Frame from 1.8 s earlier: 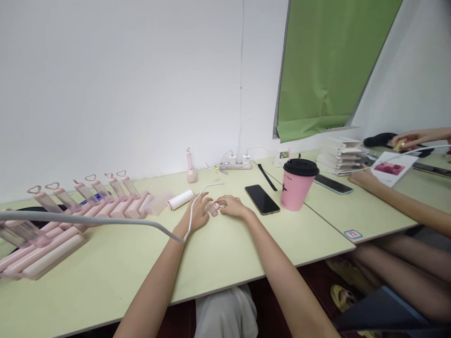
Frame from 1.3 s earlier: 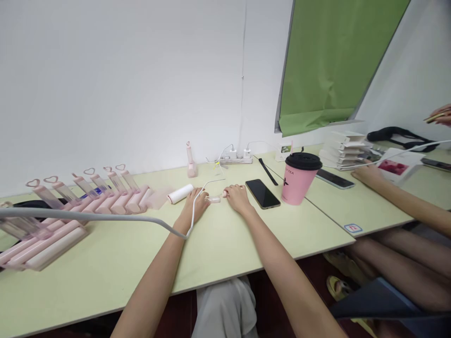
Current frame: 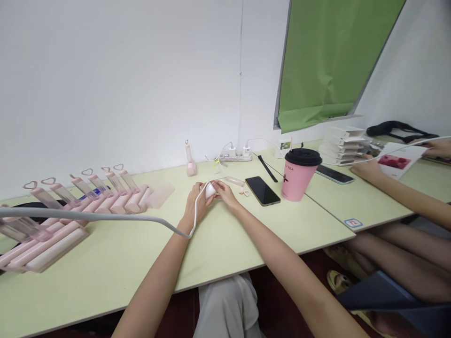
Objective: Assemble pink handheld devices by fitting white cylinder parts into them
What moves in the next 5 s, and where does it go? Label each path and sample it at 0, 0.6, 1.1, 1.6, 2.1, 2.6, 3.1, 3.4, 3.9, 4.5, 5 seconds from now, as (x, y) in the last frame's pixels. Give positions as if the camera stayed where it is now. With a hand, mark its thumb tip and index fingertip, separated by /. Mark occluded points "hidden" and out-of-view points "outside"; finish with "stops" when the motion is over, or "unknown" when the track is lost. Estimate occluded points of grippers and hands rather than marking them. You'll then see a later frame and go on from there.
white cylinder roller: (210, 191) (211, 195) (210, 197) (206, 199) (204, 196) (204, 195) (205, 197) (205, 198) (204, 196) (206, 197) (207, 196)
left hand: (213, 195)/(209, 183) (211, 198)/(211, 190) (209, 202)/(210, 193) (211, 206)/(207, 186) (203, 204)/(197, 193) (200, 202)/(192, 193) (201, 205)/(192, 197) (201, 206)/(192, 198) (199, 203)/(192, 197) (200, 202)/(194, 196) (202, 204)/(195, 194)
right hand: (212, 184)/(208, 182) (216, 195)/(207, 187) (217, 199)/(207, 189) (212, 199)/(209, 191) (214, 201)/(212, 189) (213, 198)/(216, 190) (214, 200)/(218, 194) (215, 204)/(217, 193) (224, 196)/(218, 183) (212, 202)/(209, 191) (214, 200)/(211, 190)

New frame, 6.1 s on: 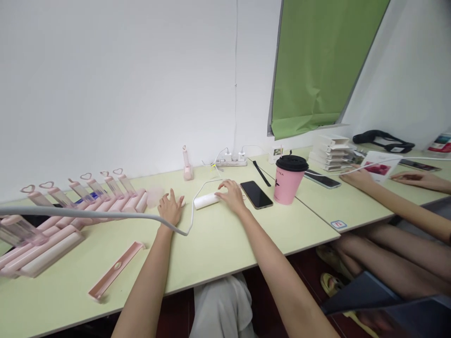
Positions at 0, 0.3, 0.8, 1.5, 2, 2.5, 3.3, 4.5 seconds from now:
white cylinder roller: (206, 200) (211, 198) (212, 191) (211, 195) (217, 193) (211, 196) (216, 190) (212, 189)
small round pink end cap: (184, 203) (180, 204) (180, 204) (180, 204) (179, 205) (188, 201) (207, 192) hidden
left hand: (182, 198)/(173, 191) (209, 205)/(208, 191) (216, 195)/(207, 183) (211, 196)/(210, 184) (182, 205)/(179, 199) (193, 200)/(196, 200) (211, 195)/(207, 187) (207, 196)/(204, 186)
right hand: (216, 196)/(217, 189) (222, 200)/(221, 195) (218, 185)/(219, 180) (213, 192)/(210, 184) (220, 189)/(225, 185) (215, 193)/(219, 187) (223, 187)/(221, 186) (219, 190)/(218, 191)

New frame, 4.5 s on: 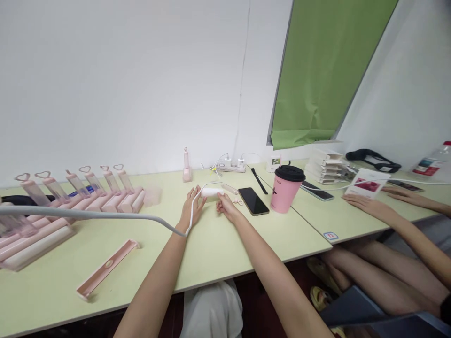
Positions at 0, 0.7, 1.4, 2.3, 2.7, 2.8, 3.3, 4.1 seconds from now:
white cylinder roller: (211, 192) (206, 200) (194, 195) (180, 184) stops
clear handle with pink heart loop: (231, 190) (231, 190) (231, 190) (222, 194) (210, 205) (210, 203) (212, 206) (214, 212)
left hand: (206, 199)/(203, 189) (194, 195)/(192, 191) (190, 202)/(188, 191) (204, 206)/(205, 194) (203, 206)/(203, 205) (201, 205)/(203, 204) (206, 209)/(206, 207) (209, 212)/(207, 213)
right hand: (218, 194)/(217, 195) (231, 203)/(232, 200) (231, 196)/(230, 193) (227, 197)/(227, 195) (213, 207)/(209, 195) (218, 204)/(211, 195) (214, 203)/(213, 206) (217, 210)/(216, 209)

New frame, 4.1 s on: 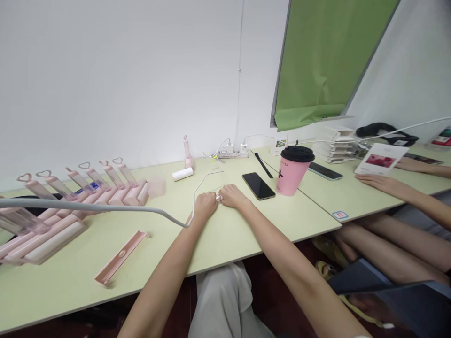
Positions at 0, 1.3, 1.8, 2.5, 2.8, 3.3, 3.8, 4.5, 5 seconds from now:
white cylinder roller: (183, 174) (183, 174) (183, 174) (183, 174) (178, 175) (205, 175) (208, 184) (205, 189) (203, 190)
clear handle with pink heart loop: (219, 198) (213, 197) (234, 186) (238, 184) stops
pink roller housing frame: (122, 257) (122, 257) (164, 221) (178, 199) (180, 195) (200, 193) (207, 196) stops
left hand: (215, 199)/(212, 200) (184, 221)/(182, 203) (161, 220)/(162, 213) (170, 197)/(172, 186) (173, 209)/(176, 195) (192, 200)/(192, 192) (199, 200)/(198, 196) stops
right hand: (222, 196)/(221, 196) (224, 190)/(223, 192) (246, 178)/(242, 174) (198, 178)/(186, 175) (174, 182)/(171, 175) (199, 182)/(195, 179) (215, 190)/(203, 181) (208, 192)/(202, 182) (205, 194)/(200, 184)

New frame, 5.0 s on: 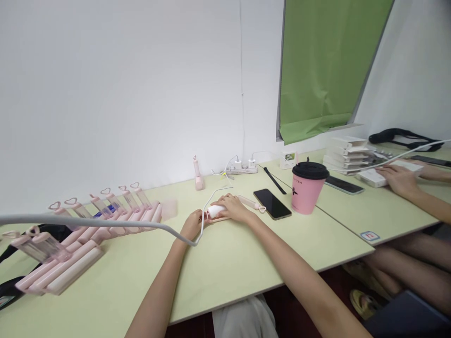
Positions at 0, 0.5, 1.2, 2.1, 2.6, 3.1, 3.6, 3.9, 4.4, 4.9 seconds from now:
pink roller housing frame: (216, 219) (217, 219) (215, 217) (214, 223) (223, 223) (222, 226) stops
left hand: (211, 219)/(210, 215) (212, 217)/(212, 206) (216, 219)/(204, 199) (218, 210)/(207, 197) (227, 213)/(220, 199) stops
right hand: (217, 215)/(212, 204) (216, 216)/(213, 203) (218, 199)/(214, 192) (214, 199)/(208, 198) (221, 196)/(220, 201) (219, 198)/(219, 202) (224, 197)/(219, 200) (221, 197)/(220, 204) (220, 196)/(219, 205) (222, 193)/(217, 200)

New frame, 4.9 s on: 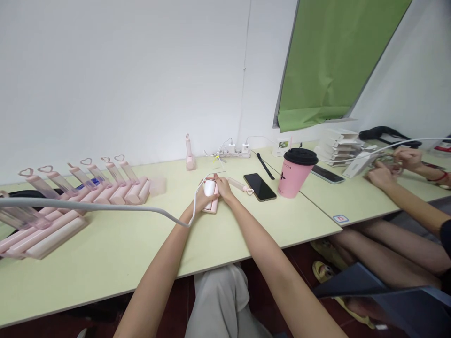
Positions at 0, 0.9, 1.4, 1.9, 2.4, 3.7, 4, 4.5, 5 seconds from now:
white cylinder roller: (209, 188) (188, 185) (189, 186) (188, 183) (194, 187) (185, 187) (184, 187) (181, 186) (180, 187)
clear handle with pink heart loop: (240, 186) (206, 191) (206, 186) (207, 185) (213, 189) (207, 191) stops
pink roller housing frame: (211, 205) (196, 188) (197, 190) (196, 188) (202, 192) (193, 192) (191, 192) (189, 190) (187, 191)
left hand: (218, 194)/(211, 181) (194, 180)/(192, 181) (195, 180)/(192, 181) (196, 180)/(194, 180) (202, 183)/(197, 183) (196, 186)/(191, 182) (195, 184)/(191, 183) (192, 184)/(188, 182) (191, 185)/(187, 185)
right hand: (213, 174)/(207, 180) (203, 191)/(202, 184) (206, 191)/(208, 185) (206, 189)/(209, 184) (210, 191)/(209, 188) (214, 191)/(214, 192) (213, 189)/(212, 188) (219, 188)/(218, 190) (218, 186)/(217, 188)

